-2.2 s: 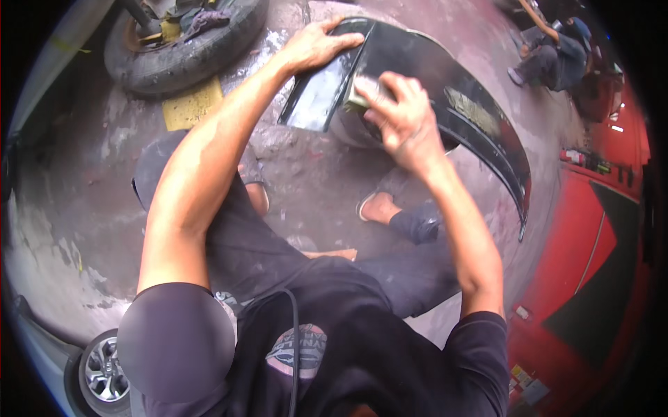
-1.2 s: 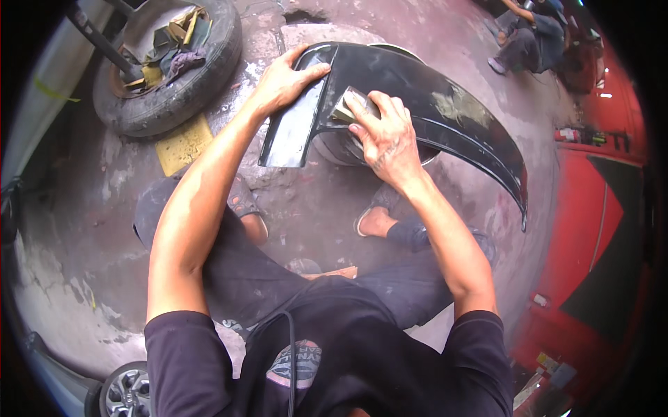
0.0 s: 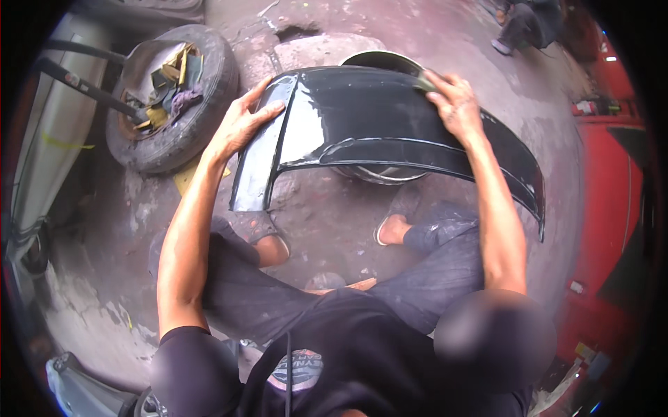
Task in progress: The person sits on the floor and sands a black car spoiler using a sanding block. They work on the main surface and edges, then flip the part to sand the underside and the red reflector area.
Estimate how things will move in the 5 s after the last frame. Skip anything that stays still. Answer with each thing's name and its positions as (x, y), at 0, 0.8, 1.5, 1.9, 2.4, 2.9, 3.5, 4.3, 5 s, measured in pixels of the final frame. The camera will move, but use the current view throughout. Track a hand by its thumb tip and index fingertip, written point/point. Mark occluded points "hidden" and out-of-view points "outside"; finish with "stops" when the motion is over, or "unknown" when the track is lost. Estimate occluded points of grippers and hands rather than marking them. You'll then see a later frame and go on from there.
black car spoiler: (391, 120) (393, 120) (404, 118) (399, 118) (397, 115) (403, 119) (405, 119) (403, 114) (410, 118)
sanding block: (428, 82) (341, 77) (470, 108) (380, 77) (362, 71) (383, 83) (456, 123) (326, 113) (334, 115)
left hand: (283, 108)/(271, 81) (288, 90)/(279, 82) (295, 83)/(284, 72) (286, 87)/(275, 75) (291, 85)/(279, 74) (292, 85)/(285, 76) (296, 77)/(290, 67) (293, 73)/(286, 63) (286, 75)/(284, 66)
right hand: (432, 94)/(426, 73) (352, 90)/(338, 67) (470, 119)/(467, 96) (387, 91)/(377, 70) (374, 86)/(361, 63) (392, 99)/(381, 73) (457, 137)/(453, 114) (335, 130)/(320, 104) (342, 131)/(325, 108)

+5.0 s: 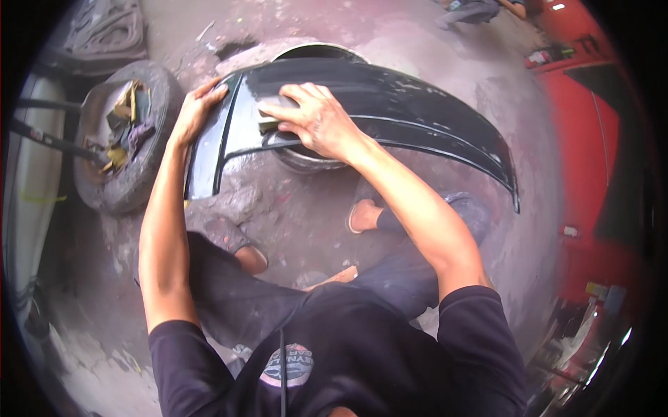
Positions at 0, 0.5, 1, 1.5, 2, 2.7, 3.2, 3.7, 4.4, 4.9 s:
black car spoiler: (350, 104) (377, 106) (378, 108) (372, 108) (365, 105) (372, 101) (350, 109) (358, 102) (372, 103) (340, 107)
sanding block: (271, 115) (360, 95) (358, 99) (322, 130) (300, 169) (308, 147) hidden hidden (334, 112) (369, 93)
left hand: (225, 89)/(223, 82) (227, 88)/(224, 79) (236, 87)/(221, 81) (234, 87)/(220, 83) (237, 82)/(218, 87) (243, 81)/(241, 101) (243, 94)/(242, 110) (241, 89)/(243, 103) (240, 87)/(237, 96) (222, 101)/(221, 106)
right hand: (282, 128)/(262, 110) (362, 111)/(357, 87) (358, 114)/(356, 87) (332, 154)/(322, 121) (307, 186)/(295, 158) (308, 151)/(299, 137) (283, 124)/(279, 120) (297, 129)/(294, 126) (345, 140)/(343, 102) (373, 109)/(370, 84)

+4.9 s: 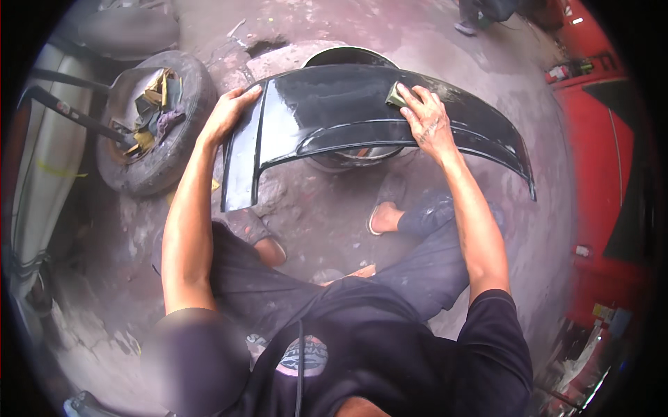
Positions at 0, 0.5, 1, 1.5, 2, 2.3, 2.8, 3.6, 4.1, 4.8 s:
black car spoiler: (371, 106) (399, 107) (400, 106) (406, 107) (405, 108) (409, 109) (407, 109) (406, 109) (406, 109) (386, 107)
sanding block: (399, 95) (399, 95) (399, 96) (399, 96) (397, 96) (448, 97) (426, 90) (427, 90) (427, 90) (433, 97)
left hand: (259, 91)/(256, 97) (262, 83)/(252, 77) (267, 81)/(262, 71) (275, 82)/(269, 71) (272, 81)/(264, 71) (275, 82)/(266, 71) (268, 81)/(260, 72) (269, 79)/(262, 71) (269, 80)/(262, 71) (269, 79)/(250, 76)
right hand: (402, 111)/(400, 87) (399, 111)/(399, 89) (396, 110)/(397, 88) (395, 110)/(397, 88) (395, 111)/(396, 89) (445, 107)/(449, 91) (424, 103)/(428, 83) (424, 104)/(428, 84) (424, 104)/(428, 84) (434, 109)/(435, 89)

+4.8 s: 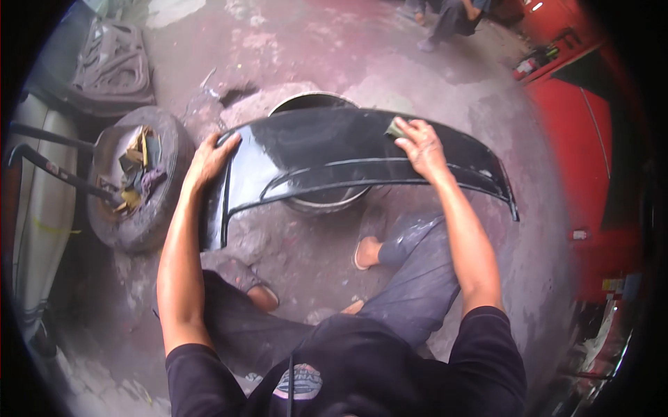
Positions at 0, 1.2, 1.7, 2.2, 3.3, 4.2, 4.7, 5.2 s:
black car spoiler: (353, 147) (339, 148) (337, 148) (337, 147) (335, 153) (344, 158) stops
sanding block: (398, 128) (337, 154) (287, 162) (279, 161) (333, 137) (320, 126) (322, 123) (293, 127)
left hand: (237, 136)/(221, 132) (245, 136)/(229, 126) (246, 132)/(238, 123) (247, 133)/(231, 126) (241, 137)/(231, 133) (239, 140)/(234, 141) stops
right hand: (400, 140)/(399, 120) (345, 171)/(334, 149) (308, 174)/(293, 157) (296, 174)/(279, 156) (333, 152)/(320, 133) (325, 140)/(313, 121) (329, 136)/(316, 117) (305, 138)/(292, 121)

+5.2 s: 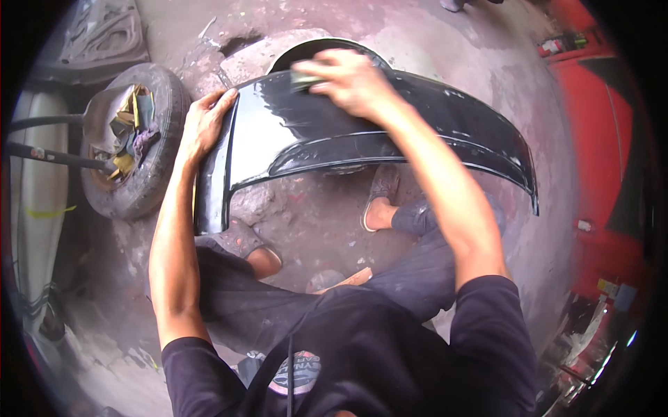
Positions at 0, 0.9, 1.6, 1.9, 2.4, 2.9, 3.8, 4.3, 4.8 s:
sanding block: (304, 76) (253, 85) (378, 76) (292, 74) (389, 77) (435, 88) (283, 107) (296, 120) (287, 119)
right hand: (318, 89)/(303, 69) (275, 97)/(257, 76) (380, 89)/(368, 65) (312, 88)/(300, 68) (391, 92)/(385, 70) (432, 100)/(427, 77) (298, 114)/(288, 96) (311, 134)/(297, 113) (307, 138)/(292, 115)

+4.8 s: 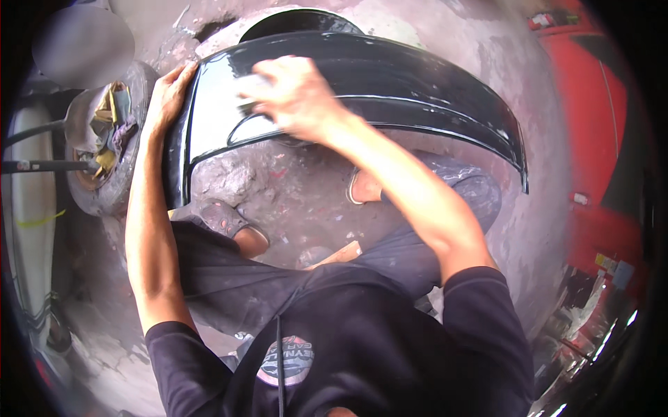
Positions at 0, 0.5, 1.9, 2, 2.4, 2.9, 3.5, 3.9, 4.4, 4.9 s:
black car spoiler: (336, 82) (331, 81) (313, 80) (316, 80) (315, 79) (313, 78) (311, 78) (308, 77) (309, 74) (308, 80)
sanding block: (248, 93) (270, 85) (331, 76) (280, 60) (256, 82) (229, 69) (238, 113) (231, 116) (214, 63) (222, 83)
left hand: (193, 66)/(193, 69) (194, 64)/(194, 68) (202, 66)/(203, 67) (202, 65)/(201, 67) (207, 63)/(203, 66) (202, 68)/(200, 71) stops
right hand: (271, 110)/(253, 88) (292, 103)/(275, 80) (332, 89)/(314, 66) (292, 75)/(274, 54) (274, 93)/(251, 73) (247, 86)/(226, 69) (254, 118)/(226, 101) (246, 123)/(221, 107) (225, 76)/(207, 60) (232, 89)/(212, 73)

